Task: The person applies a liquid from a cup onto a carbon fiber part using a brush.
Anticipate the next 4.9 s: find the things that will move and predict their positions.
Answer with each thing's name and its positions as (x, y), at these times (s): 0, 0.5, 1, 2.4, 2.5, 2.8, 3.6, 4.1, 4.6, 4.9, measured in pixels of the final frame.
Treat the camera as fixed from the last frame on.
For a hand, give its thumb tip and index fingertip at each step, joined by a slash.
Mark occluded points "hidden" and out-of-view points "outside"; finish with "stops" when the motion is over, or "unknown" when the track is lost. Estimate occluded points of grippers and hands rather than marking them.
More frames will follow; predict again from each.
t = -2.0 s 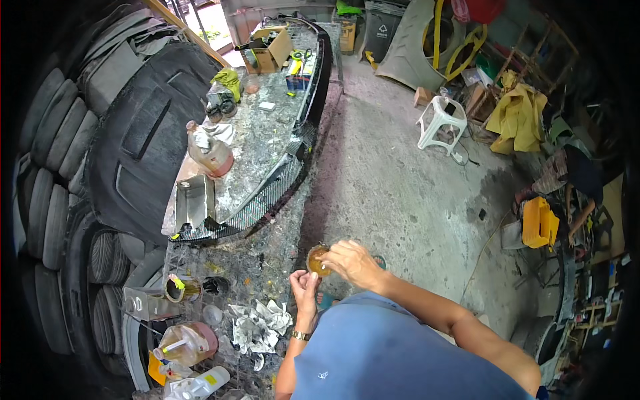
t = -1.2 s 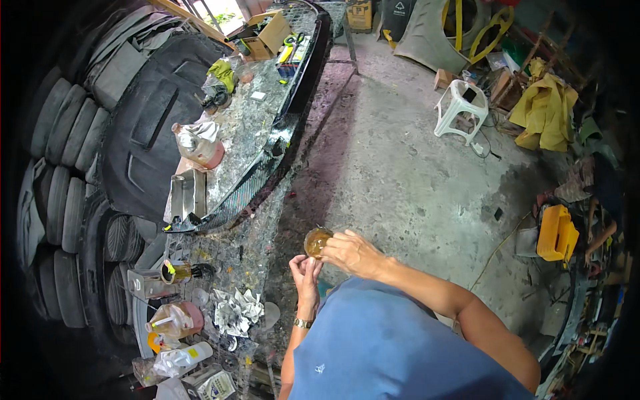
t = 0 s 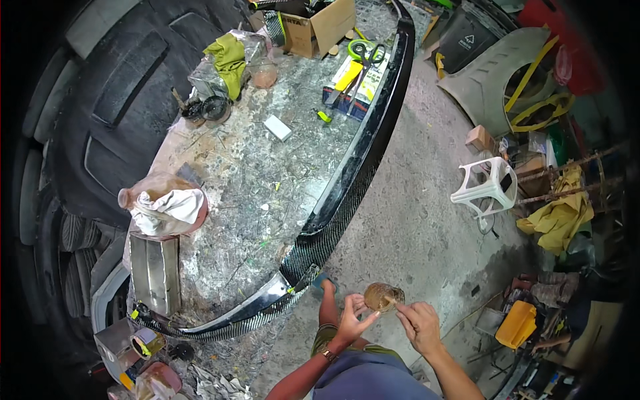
clear plastic cup of amber resin: (382, 298) (378, 294) (375, 331) (274, 385) (274, 384) (274, 385) (274, 381) (275, 385) (266, 385) (268, 383)
wooden-handled brush with orange bristles: (394, 303) (391, 311) (391, 356) (247, 333) (250, 332) (249, 341) (259, 330) (240, 347) (220, 342) (240, 336)
left hand: (377, 313)/(361, 295) (372, 309)/(355, 293) (372, 345)/(350, 335) (269, 395)/(255, 385) (270, 395)/(256, 385) (271, 396)/(257, 386) (270, 393)/(257, 383) (272, 397)/(257, 385) (262, 396)/(251, 385) (265, 395)/(253, 385)
right hand: (399, 316)/(399, 308) (397, 321)/(395, 310) (394, 363)/(392, 357) (258, 336)/(255, 331) (263, 334)/(260, 330) (266, 347)/(262, 341) (272, 331)/(270, 327) (253, 348)/(247, 344) (231, 344)/(226, 339) (251, 337)/(247, 332)

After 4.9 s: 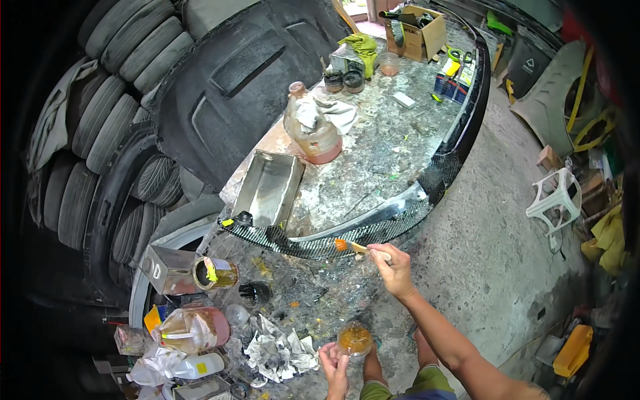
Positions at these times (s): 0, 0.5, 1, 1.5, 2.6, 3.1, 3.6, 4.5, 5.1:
clear plastic cup of amber resin: (354, 340) (375, 324) (347, 312) (303, 300) (303, 324) (302, 329) (314, 333) (315, 338) (339, 334)
wooden-handled brush with orange bristles: (360, 249) (418, 228) (351, 309) (313, 253) (298, 245) (302, 260) (337, 259) (313, 258) (370, 245)
left hand: (346, 353)/(332, 342) (365, 337)/(352, 328) (343, 324)/(325, 320) (297, 311)/(285, 308) (297, 336)/(283, 329) (295, 342)/(285, 334) (307, 345)/(293, 338) (309, 352)/(294, 344) (330, 349)/(315, 337)
right hand: (373, 250)/(370, 245) (433, 228)/(429, 225) (358, 315)/(354, 309) (329, 252)/(325, 250) (307, 243)/(307, 237) (322, 276)/(308, 267) (357, 273)/(346, 266) (335, 270)/(323, 264) (392, 258)/(381, 251)

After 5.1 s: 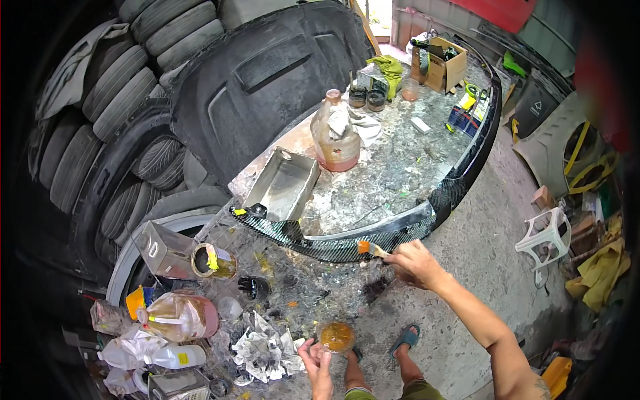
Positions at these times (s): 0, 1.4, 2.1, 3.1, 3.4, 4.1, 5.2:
clear plastic cup of amber resin: (337, 337) (362, 325) (356, 303) (291, 308) (286, 317) (291, 320) (307, 324)
wooden-handled brush with orange bristles: (379, 252) (425, 245) (375, 304) (323, 268) (303, 261) (320, 260) (338, 259)
left hand: (327, 351)/(311, 339) (354, 338)/(337, 329) (358, 316)/(330, 304) (285, 321)/(271, 318) (280, 330)/(267, 327) (283, 334)/(270, 329) (300, 335)/(286, 330)
right hand: (398, 266)/(390, 258) (435, 244)/(433, 241) (377, 304)/(376, 300) (338, 272)/(331, 265) (322, 276)/(312, 267) (338, 280)/(330, 270) (357, 277)/(348, 268)

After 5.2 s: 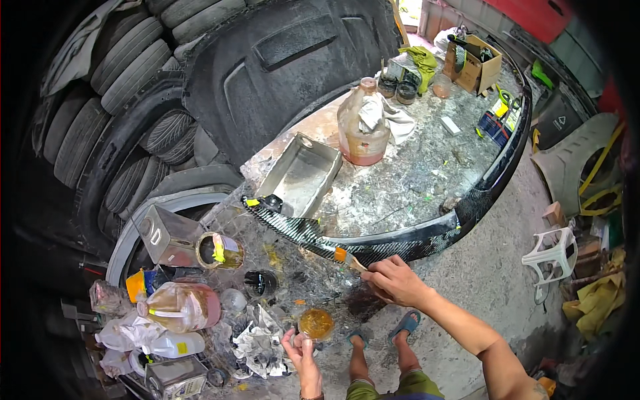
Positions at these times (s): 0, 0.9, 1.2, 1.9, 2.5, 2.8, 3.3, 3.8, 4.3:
clear plastic cup of amber resin: (315, 325) (316, 328) (318, 323) (324, 325) (351, 318) (381, 305) (390, 296) (358, 313) (361, 318)
wooden-handled brush with orange bristles: (356, 264) (357, 270) (397, 267) (378, 263) (434, 257) (460, 285) (445, 282) (451, 250) (423, 257)
left hand: (307, 337)/(292, 329) (308, 341)/(292, 332) (310, 336)/(296, 326) (316, 338)/(301, 327) (342, 331)/(326, 320) (374, 320)/(349, 308) (382, 308)/(361, 302) (352, 326)/(333, 318) (355, 330)/(333, 321)
right hand: (373, 284)/(366, 275) (368, 279)/(366, 268) (409, 273)/(406, 267) (390, 267)/(386, 260) (447, 259)/(441, 255) (478, 284)/(469, 278) (457, 277)/(448, 276) (463, 250)/(457, 247) (432, 258)/(428, 253)

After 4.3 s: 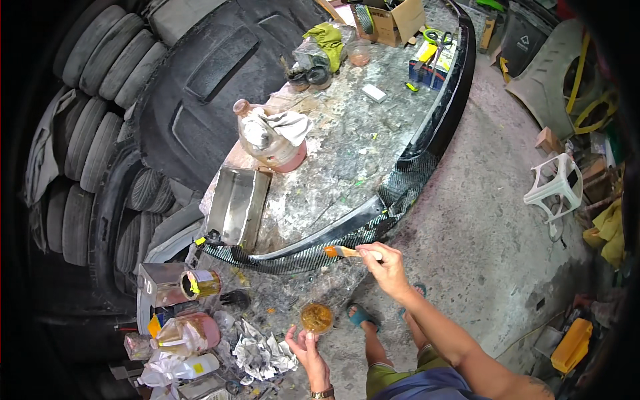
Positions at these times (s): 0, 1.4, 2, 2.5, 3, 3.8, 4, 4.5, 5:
clear plastic cup of amber resin: (316, 319) (317, 318) (320, 320) (314, 326) (317, 327) (334, 325) (335, 328) (315, 343) (286, 341)
wooden-handled brush with orange bristles: (351, 253) (395, 237) (400, 226) (349, 270) (351, 253) (397, 223) (410, 234) (277, 286) (332, 263)
left hand: (308, 332)/(292, 325) (308, 330)/(295, 323) (311, 333)/(300, 326) (308, 338)/(293, 331) (310, 339)/(295, 334) (328, 339)/(311, 332) (328, 342)/(311, 335) (308, 356)/(292, 349) (277, 352)/(262, 340)
right hand: (362, 252)/(358, 247) (406, 237)/(405, 231) (412, 224)/(407, 222) (367, 281)/(359, 270) (372, 263)/(361, 253) (420, 234)/(410, 225) (423, 242)/(416, 235) (286, 291)/(282, 283) (343, 268)/(341, 260)

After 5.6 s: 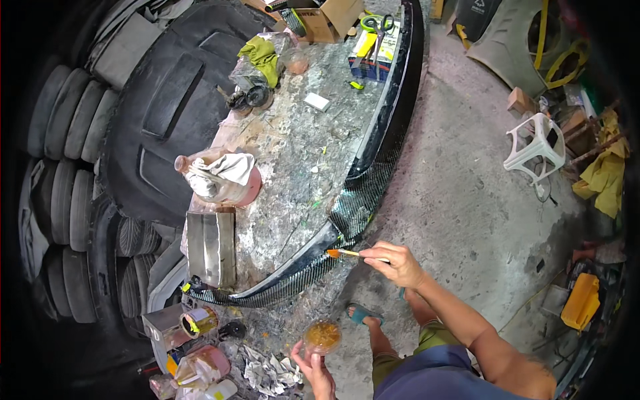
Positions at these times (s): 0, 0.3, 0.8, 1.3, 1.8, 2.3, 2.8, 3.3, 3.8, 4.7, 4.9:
clear plastic cup of amber resin: (323, 337) (340, 321) (355, 294) (326, 314) (320, 329) (318, 331) (290, 348) (281, 346) (299, 336) (314, 328) (316, 327)
wooden-handled brush with orange bristles: (354, 254) (370, 236) (371, 288) (366, 246) (359, 255) (394, 232) (300, 309) (325, 281) (376, 238) (387, 243) (384, 226)
left hand: (316, 352)/(298, 341) (333, 336)/(314, 327) (353, 307)/(331, 302) (317, 328)/(305, 323) (311, 342)/(299, 335) (311, 343)/(295, 335) (282, 360)/(272, 351) (271, 356)/(263, 347) (288, 346)/(276, 338) (305, 341)/(288, 329) (307, 340)/(290, 330)
right hand: (368, 259)/(363, 251) (386, 241)/(381, 234) (375, 301)/(373, 293) (377, 243)/(372, 239) (372, 259)/(366, 253) (405, 234)/(401, 227) (308, 314)/(305, 304) (333, 284)/(333, 277) (386, 241)/(382, 234) (392, 248)/(390, 241) (387, 230)/(387, 225)

